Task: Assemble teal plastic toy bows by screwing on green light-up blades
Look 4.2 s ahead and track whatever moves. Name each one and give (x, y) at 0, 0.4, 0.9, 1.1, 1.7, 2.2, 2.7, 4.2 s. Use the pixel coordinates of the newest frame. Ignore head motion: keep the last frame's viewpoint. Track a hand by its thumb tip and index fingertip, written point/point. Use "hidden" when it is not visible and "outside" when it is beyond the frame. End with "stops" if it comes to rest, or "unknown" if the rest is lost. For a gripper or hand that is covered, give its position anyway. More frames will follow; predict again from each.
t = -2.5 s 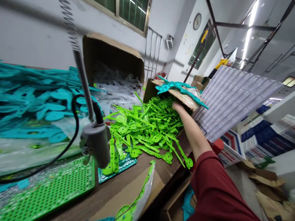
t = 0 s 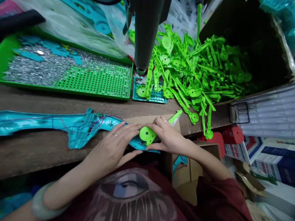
green plastic blade cover: (157, 130) (157, 131) (161, 125) (163, 127) (155, 131) (148, 130) (151, 131) (160, 123)
grey electric screwdriver: (147, 31) (147, 31) (147, 31) (147, 31) (158, 22) (134, 25) (135, 27) (225, 105)
left hand: (141, 149)/(143, 132) (135, 144)/(150, 142) (137, 147)/(154, 139) (136, 147)/(154, 139) (135, 149)/(147, 140) (131, 149)/(141, 138) (136, 148)/(147, 139) (133, 149)/(150, 135)
right hand: (144, 151)/(142, 127) (162, 127)/(163, 128) (193, 98)/(185, 120) (192, 97)/(186, 117) (113, 40)/(117, 30) (67, 22)/(83, 15) (71, 21)/(91, 21) (194, 97)/(202, 91)

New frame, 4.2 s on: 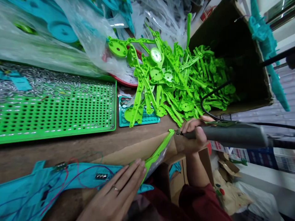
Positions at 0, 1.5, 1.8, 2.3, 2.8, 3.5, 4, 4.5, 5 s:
green plastic blade cover: (158, 152) (144, 172) (144, 172) (147, 166) (149, 166) (153, 157) (156, 156) (156, 156) (148, 164)
grey electric screwdriver: (226, 134) (145, 64) (133, 60) (129, 56) (130, 55) (249, 125) (216, 133) (214, 131) (271, 156)
left hand: (129, 196)/(149, 173) (69, 123)/(87, 112) outside/(107, 214) (136, 194)/(146, 175) (136, 189)/(146, 171) (126, 194)/(146, 173) (125, 191)/(148, 172) (124, 192)/(147, 172) (117, 204)/(134, 175)
right hand: (196, 127)/(203, 119) (76, 61)/(98, 52) (71, 62)/(89, 51) (61, 58)/(86, 54) (68, 57)/(91, 58) (199, 113)/(207, 98) (194, 127)/(199, 122) (190, 127)/(195, 124) (230, 160)/(234, 140)

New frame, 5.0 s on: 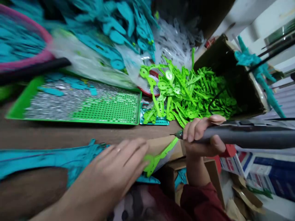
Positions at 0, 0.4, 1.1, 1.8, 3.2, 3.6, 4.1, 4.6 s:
grey electric screwdriver: (240, 135) hidden hidden (272, 76) (143, 75) (153, 75) (209, 152) (193, 152)
left hand: (141, 165)/(151, 153) (121, 151)/(139, 140) (120, 136)/(122, 138) (122, 115)/(125, 112) (139, 179)/(149, 163) (140, 177)/(150, 163) (140, 173)/(153, 162) (140, 175)/(153, 164)
right hand: (212, 135)/(213, 122) (193, 101)/(177, 74) (210, 97)/(189, 70) (237, 71)/(232, 56) (122, 77)/(132, 78) (130, 77)/(139, 76) (189, 151)/(187, 153) (175, 161)/(178, 145)

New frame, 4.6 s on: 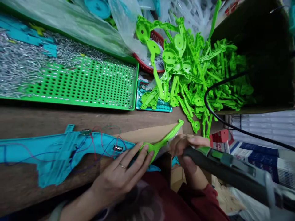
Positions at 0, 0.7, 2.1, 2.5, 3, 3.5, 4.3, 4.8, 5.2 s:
green plastic blade cover: (161, 143) (155, 148) (161, 145) (160, 147) (162, 146) (174, 148) stops
grey electric screwdriver: (226, 169) (164, 10) hidden hidden hidden hidden hidden hidden hidden
teal toy bow body: (59, 155) (59, 155) (59, 155) (59, 155) (59, 155) (77, 154) (88, 145) (83, 163) (100, 147)
left hand: (137, 166)/(152, 154) (141, 165)/(151, 153) (136, 166)/(150, 152) (140, 166)/(151, 154) (148, 163)/(155, 152) (19, 174)/(38, 159) (21, 177)/(42, 163) (48, 154)/(52, 117) (79, 142)/(81, 136)
right hand: (183, 161)/(188, 143) (102, 16)/(121, 12) unknown

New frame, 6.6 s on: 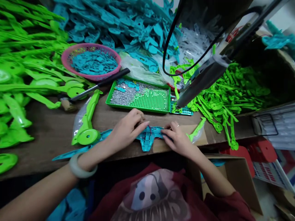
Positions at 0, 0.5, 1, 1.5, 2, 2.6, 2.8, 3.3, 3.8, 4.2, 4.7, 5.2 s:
teal toy bow body: (147, 137) (147, 135) (146, 134) (146, 136) (148, 137) (147, 136) (150, 133) (150, 134) (149, 136) (150, 135) (155, 128) (154, 129)
small circuit board with wires: (144, 120) (145, 121) (144, 120) (147, 124) (153, 123) (152, 118) (153, 118) (150, 121) (149, 123) (150, 122) stops
left hand: (148, 123)/(138, 129) (148, 125)/(147, 125) (146, 123)/(146, 123) (144, 127)/(147, 128) (151, 127)/(151, 126) (150, 131)/(150, 129) (149, 135)/(150, 136) (150, 127)/(152, 128) (151, 128)/(152, 121) (150, 128)/(153, 125) (149, 126)/(150, 128) (148, 129)/(150, 125)
right hand: (163, 136)/(159, 132) (173, 129)/(166, 126) (166, 126)/(164, 126) (159, 128)/(158, 131) (154, 125)/(152, 124) (156, 120)/(152, 117) (157, 120)/(152, 118) (153, 119)/(155, 120) (155, 123)/(150, 126) (155, 122)/(150, 125) (156, 122)/(152, 124) (158, 119)/(156, 121)

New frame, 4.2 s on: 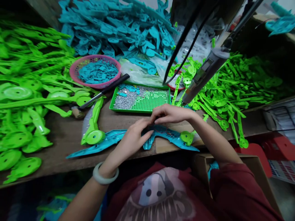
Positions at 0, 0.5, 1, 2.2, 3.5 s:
teal toy bow body: (151, 136) (156, 130) (155, 130) (151, 129) (147, 130)
left hand: (152, 130)/(154, 126) (151, 128)/(152, 129) (150, 130)/(152, 127) (149, 136)/(153, 135) (152, 142)/(154, 135)
right hand: (155, 124)/(150, 126) (156, 123)/(153, 126) (158, 120)/(156, 122) (156, 118)/(155, 121) (157, 121)/(153, 124)

